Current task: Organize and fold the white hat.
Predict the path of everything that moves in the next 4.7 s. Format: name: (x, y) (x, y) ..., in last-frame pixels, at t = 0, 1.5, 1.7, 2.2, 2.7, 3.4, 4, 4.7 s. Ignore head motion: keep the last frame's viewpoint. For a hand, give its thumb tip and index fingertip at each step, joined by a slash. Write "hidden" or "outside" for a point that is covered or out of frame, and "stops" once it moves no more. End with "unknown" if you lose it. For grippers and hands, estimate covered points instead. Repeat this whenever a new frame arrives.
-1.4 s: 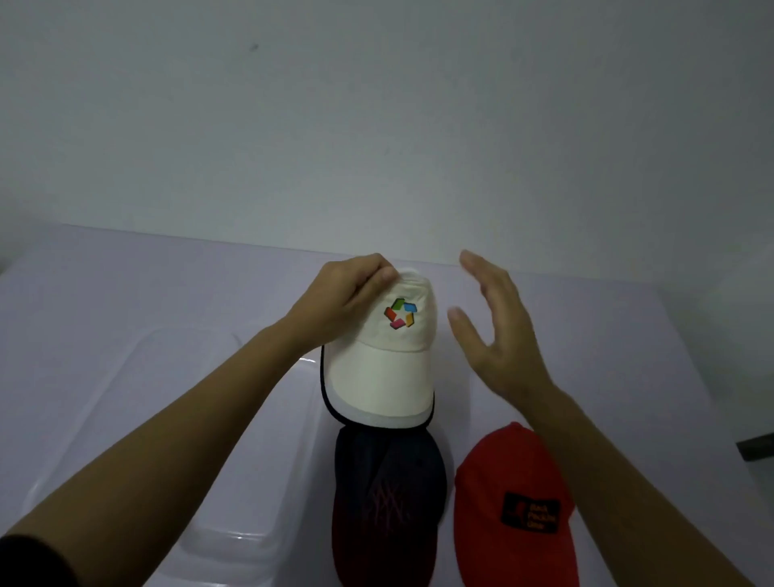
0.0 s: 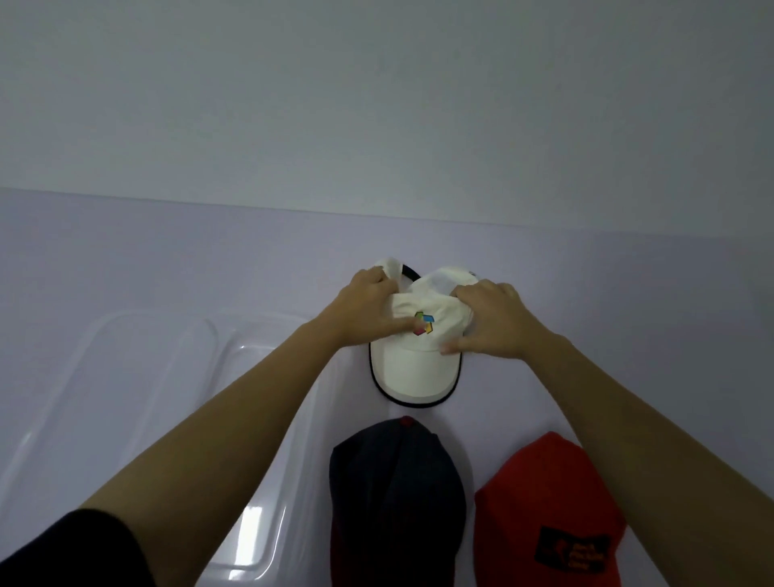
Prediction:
white cap with colorful star logo: (418, 339) (436, 275) (428, 284) (417, 333) (414, 339) stops
left hand: (421, 324)/(392, 309) (410, 247)/(420, 241) (398, 275)/(410, 268) (387, 316)/(381, 329) (365, 293)/(377, 269) (386, 298)/(378, 299) (387, 304)/(378, 294) (386, 248)/(388, 239)
right hand: (438, 345)/(450, 312) (467, 261)/(438, 253) (455, 283)/(433, 277) (436, 324)/(444, 333) (453, 311)/(460, 280) (451, 298)/(458, 305) (440, 319)/(454, 304) (458, 267)/(457, 261)

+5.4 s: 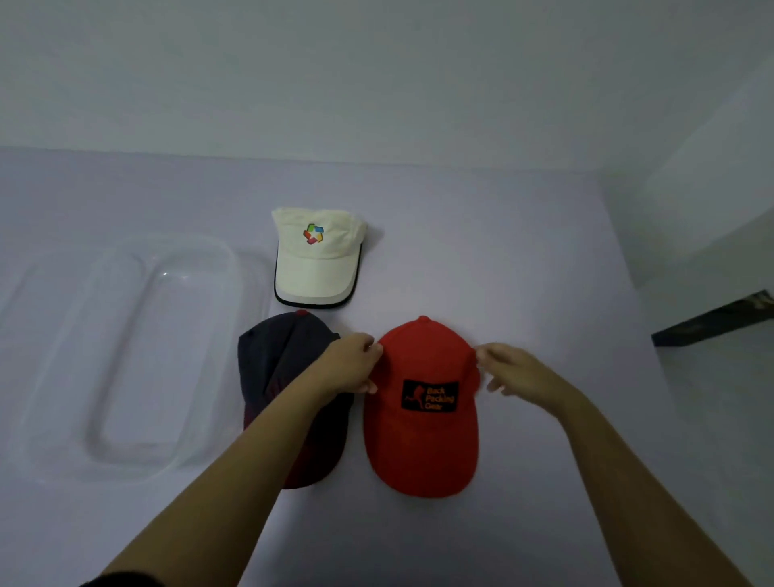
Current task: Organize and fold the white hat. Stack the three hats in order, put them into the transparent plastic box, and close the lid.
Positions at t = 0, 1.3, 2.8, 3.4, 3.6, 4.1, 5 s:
red cap with black patch: (422, 405) (437, 393) stops
navy cap with maroon brim: (288, 385) (288, 385) (300, 402) (301, 404) (296, 409) (277, 418) (92, 364)
left hand: (377, 344)/(379, 355) (394, 354)/(392, 346) (264, 345)/(270, 332) (261, 346)/(263, 344) (285, 368)/(290, 353) (255, 357)/(274, 346) (81, 320)/(103, 315)
right hand: (479, 352)/(468, 357) (479, 348)/(470, 356) (309, 374)/(322, 348) (331, 349)/(323, 344) (327, 354)/(315, 349) (287, 423)/(288, 352) (179, 359)/(215, 339)

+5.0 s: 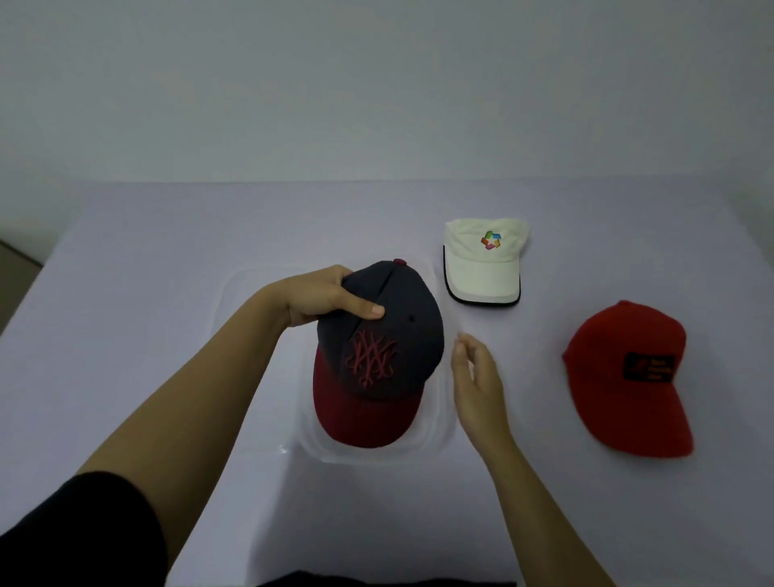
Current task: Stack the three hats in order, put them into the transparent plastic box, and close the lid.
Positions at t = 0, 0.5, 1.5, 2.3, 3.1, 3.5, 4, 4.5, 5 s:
red cap with black patch: (629, 376) (629, 376) (629, 376) (638, 401) (430, 338) (304, 249) (321, 215) (364, 249) (388, 291)
navy cap with maroon brim: (376, 355) (382, 379) (370, 386) (370, 386) (370, 386) (370, 386) (374, 378) (363, 381) (377, 374)
left hand: (382, 314)/(389, 311) (390, 347)/(384, 338) (623, 332)/(581, 306) (631, 370)/(625, 356) (411, 311)/(433, 287) (291, 242)/(309, 213) (310, 213)/(322, 190) (359, 250)/(367, 240) (366, 321)/(381, 323)
right hand: (450, 347)/(457, 332) (438, 400)/(438, 376) (674, 336)/(716, 308) (668, 386)/(644, 350) (442, 328)/(455, 269) (375, 336)/(408, 298) (366, 363)/(380, 335) (366, 373)/(385, 341) (375, 357)/(390, 313)

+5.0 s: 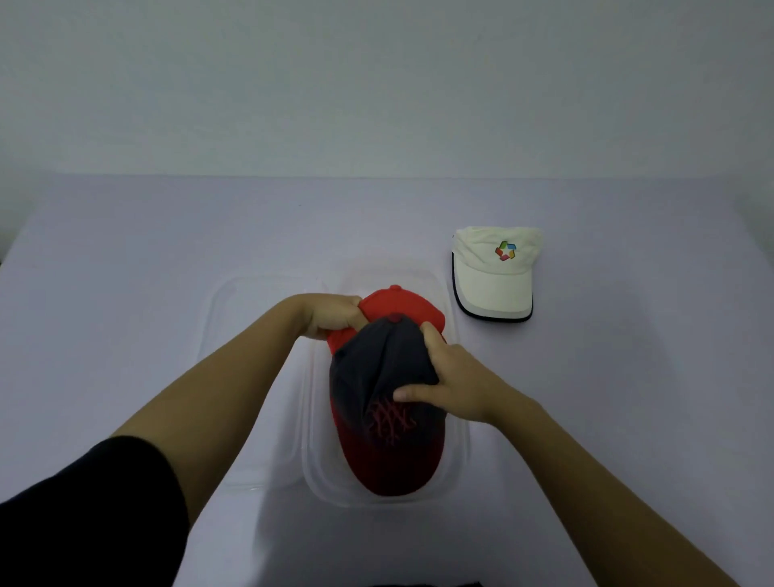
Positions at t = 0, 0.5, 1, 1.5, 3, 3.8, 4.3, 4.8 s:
red cap with black patch: (397, 310) (388, 312) (387, 314) (388, 315) (402, 329) stops
left hand: (374, 347)/(390, 347) (375, 322)/(376, 285) (388, 352)/(359, 297) (385, 356)/(357, 298) (408, 228)/(386, 203) (491, 261)/(491, 248) (518, 259)/(518, 228) (522, 249)/(507, 256)
right hand: (389, 393)/(402, 340) (386, 389)/(408, 337) (386, 402)/(416, 330) (412, 399)/(414, 306) (502, 294)/(531, 267) (507, 295)/(518, 281) (504, 291)/(516, 283) (504, 288)/(517, 278)

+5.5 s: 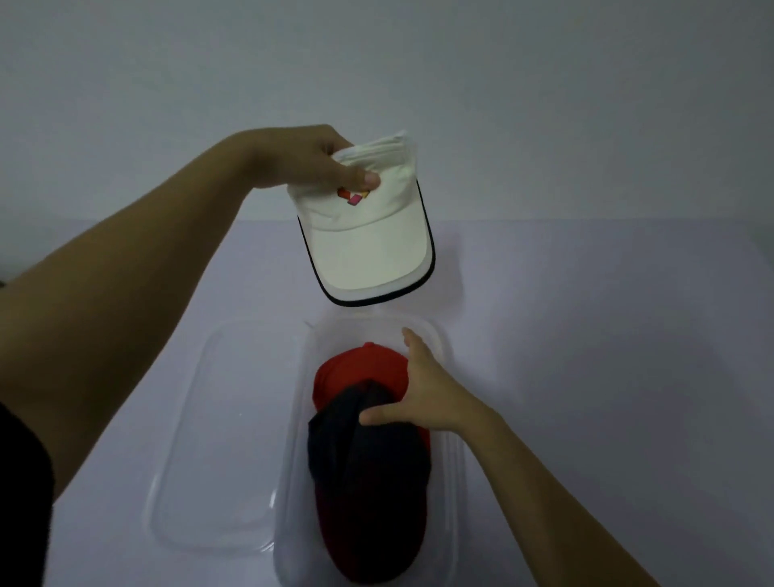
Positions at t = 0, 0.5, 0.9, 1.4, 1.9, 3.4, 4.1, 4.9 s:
white cap with colorful star logo: (363, 223) (347, 268) (390, 335) (379, 341) (383, 350) (365, 344) stops
red cap with black patch: (360, 369) (349, 383) (343, 394) (351, 390) (359, 392) (364, 376) stops
navy cap with maroon brim: (369, 478) (359, 487) (353, 496) (356, 495) (361, 491) (363, 481) (357, 485) (357, 484)
left hand: (377, 181)/(352, 198) (349, 238)/(336, 256) (381, 337)/(382, 330) (385, 346)/(370, 353) (389, 355)/(367, 359) (331, 378)/(326, 366) (322, 432)/(325, 391) (220, 456)/(145, 461)
right hand: (361, 421)/(399, 331) (350, 464)/(365, 356) (336, 476)/(356, 356) (350, 455)/(367, 350) (441, 359)/(440, 345) (383, 384)/(406, 374) (364, 443)/(396, 391) (344, 454)/(373, 398)

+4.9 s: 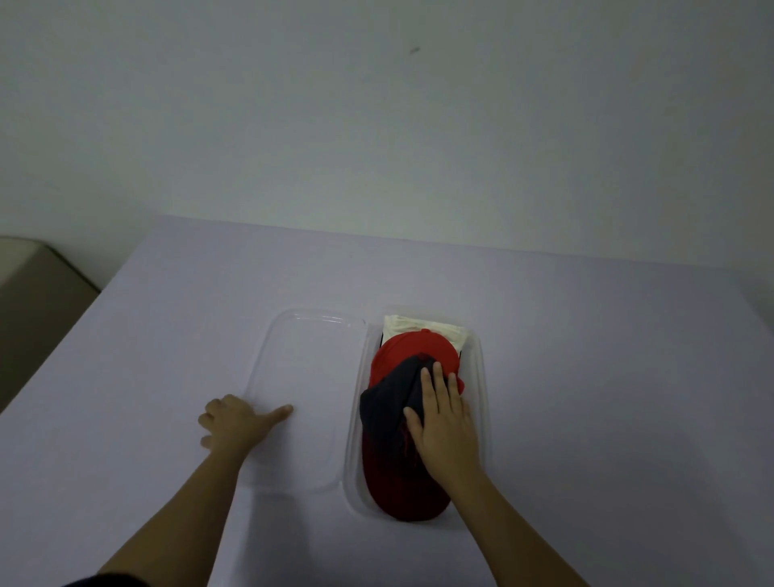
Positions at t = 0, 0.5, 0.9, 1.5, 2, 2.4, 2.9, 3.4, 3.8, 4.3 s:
white cap with colorful star logo: (424, 327) (424, 327) (424, 327) (424, 327) (424, 327) (424, 327) (445, 303) (470, 233) (471, 220) (473, 226)
red cap with black patch: (416, 347) (416, 347) (416, 347) (416, 347) (416, 347) (416, 347) (437, 324) (464, 248) (465, 235) (467, 240)
navy cap with maroon brim: (403, 436) (403, 436) (403, 436) (403, 436) (403, 436) (403, 436) (431, 406) (460, 308) (462, 292) (463, 290)
transparent plastic box: (416, 419) (416, 419) (416, 419) (416, 419) (416, 419) (416, 419) (435, 393) (464, 303) (466, 286) (469, 288)
transparent plastic lid: (300, 399) (276, 329) (401, 357) (423, 415) (423, 414) (425, 411) (438, 383) (468, 287) (469, 271) (471, 274)
left hand: (293, 409)/(227, 409) (257, 320)/(228, 281) (355, 336)/(331, 309) (373, 395)/(360, 363) (381, 391)/(365, 360) (383, 393)/(365, 361) (395, 426)/(370, 408) (432, 324)/(407, 319) (440, 305)/(409, 303) (439, 341)/(427, 314)
right hand: (410, 404)/(429, 369) (414, 394)/(431, 362) (465, 338)/(476, 319) (481, 400)/(488, 380) (483, 401)/(493, 379) (490, 400)/(500, 380) (472, 446)/(484, 430) (494, 339)/(503, 333) (493, 319)/(507, 319) (504, 348)/(520, 340)

